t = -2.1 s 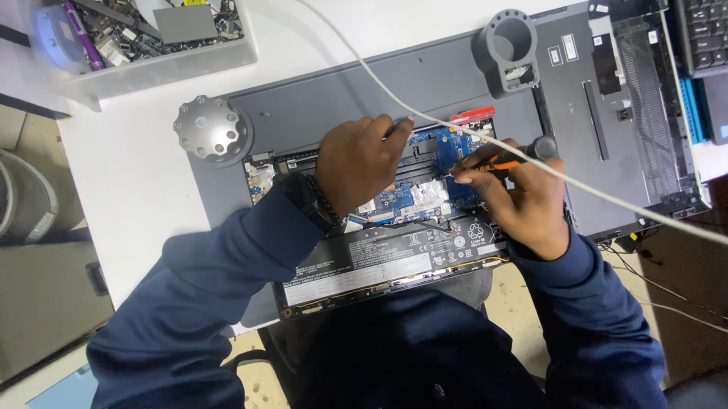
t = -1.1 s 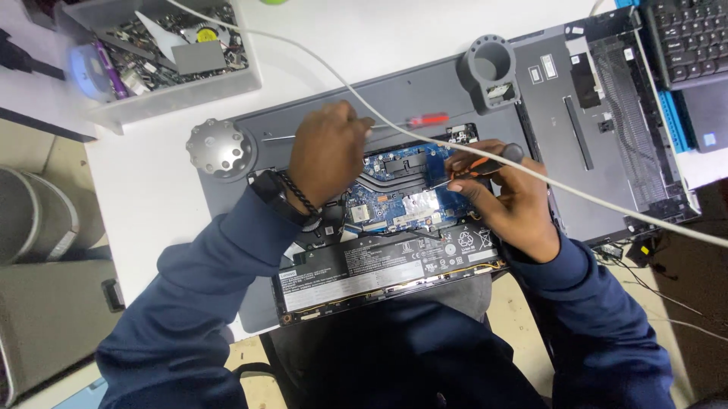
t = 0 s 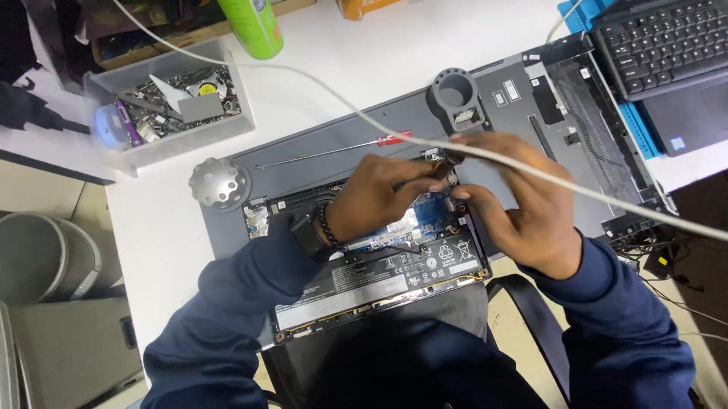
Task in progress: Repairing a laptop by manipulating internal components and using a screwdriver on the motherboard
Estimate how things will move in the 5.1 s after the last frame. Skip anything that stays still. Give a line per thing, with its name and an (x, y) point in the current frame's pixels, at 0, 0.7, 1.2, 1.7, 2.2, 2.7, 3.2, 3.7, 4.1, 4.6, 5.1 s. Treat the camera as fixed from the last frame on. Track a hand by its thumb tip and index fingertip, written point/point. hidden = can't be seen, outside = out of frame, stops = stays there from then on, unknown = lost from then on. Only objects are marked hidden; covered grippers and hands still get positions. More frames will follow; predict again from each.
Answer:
orange and black precision screwdriver: (441, 169) (443, 178) (441, 178) (429, 186) (440, 182) (431, 179) (434, 181) (430, 181) (445, 175) (500, 200) (439, 232)
left hand: (436, 178)/(444, 182) (420, 180)/(430, 187) (425, 185)/(425, 180) (443, 214)/(440, 170) (444, 215)/(431, 176) (437, 208)/(421, 185) (433, 208)/(425, 176) (424, 210)/(428, 164) (405, 212)/(414, 191) (388, 164)/(392, 161) (291, 118)/(303, 111)
right hand: (457, 180)/(462, 141) (466, 152)/(441, 170) (465, 152)/(448, 181) (439, 176)/(440, 169) (435, 185)/(439, 164) (420, 183)/(427, 159) (412, 190)/(424, 170) (417, 187)/(426, 174) (429, 187)/(442, 167) (493, 207)/(512, 187) (446, 230)/(445, 210)

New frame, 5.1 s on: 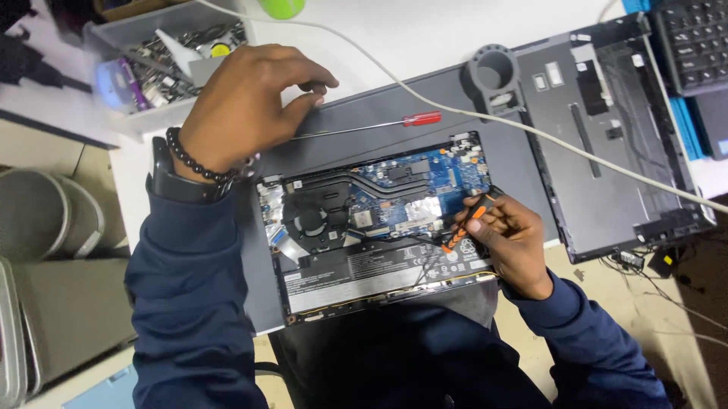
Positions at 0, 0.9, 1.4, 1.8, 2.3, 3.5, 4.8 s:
orange and black precision screwdriver: (464, 226) (468, 227) (467, 228) (476, 235) (372, 183) hidden (413, 131)
long red-handled screwdriver: (358, 130) (358, 130) (358, 130) (358, 130) (358, 130) (380, 116) (380, 133)
left hand: (317, 94)/(331, 86) (256, 133)/(280, 131) (271, 140)/(281, 143) (278, 143)/(280, 141) (275, 139)/(282, 137) (264, 134)/(272, 136) (266, 132)/(278, 126)
right hand: (472, 225)/(472, 204) (475, 224)/(476, 204) (474, 223)/(475, 204) (476, 218)/(467, 198) (375, 190)/(371, 173) (420, 121)/(412, 115) (444, 141)/(414, 123)

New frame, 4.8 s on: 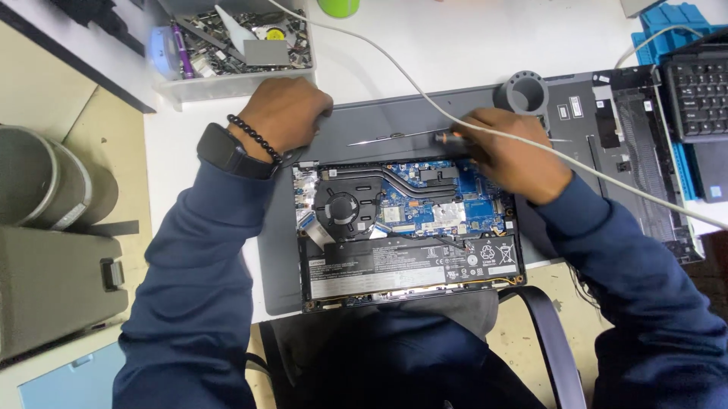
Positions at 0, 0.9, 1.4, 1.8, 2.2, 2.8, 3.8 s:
orange and black precision screwdriver: (453, 137) (492, 255) (494, 256) (497, 254) stops
black and copper heat-pipe heatsink: (399, 184) (399, 184) (399, 184) (428, 182) (426, 182) (418, 173) (429, 153)
left hand: (308, 120)/(319, 117) (405, 194)/(401, 193) (393, 200)/(397, 200) (400, 191)/(412, 196) (407, 187)/(415, 190) (407, 184)/(418, 177) (429, 162)/(446, 146)
right hand: (480, 151)/(456, 130) (490, 252)/(481, 233) (494, 251)/(483, 235) (498, 248)/(486, 233) (496, 247)/(486, 233) (495, 245)/(486, 230) (494, 241)/(487, 232)

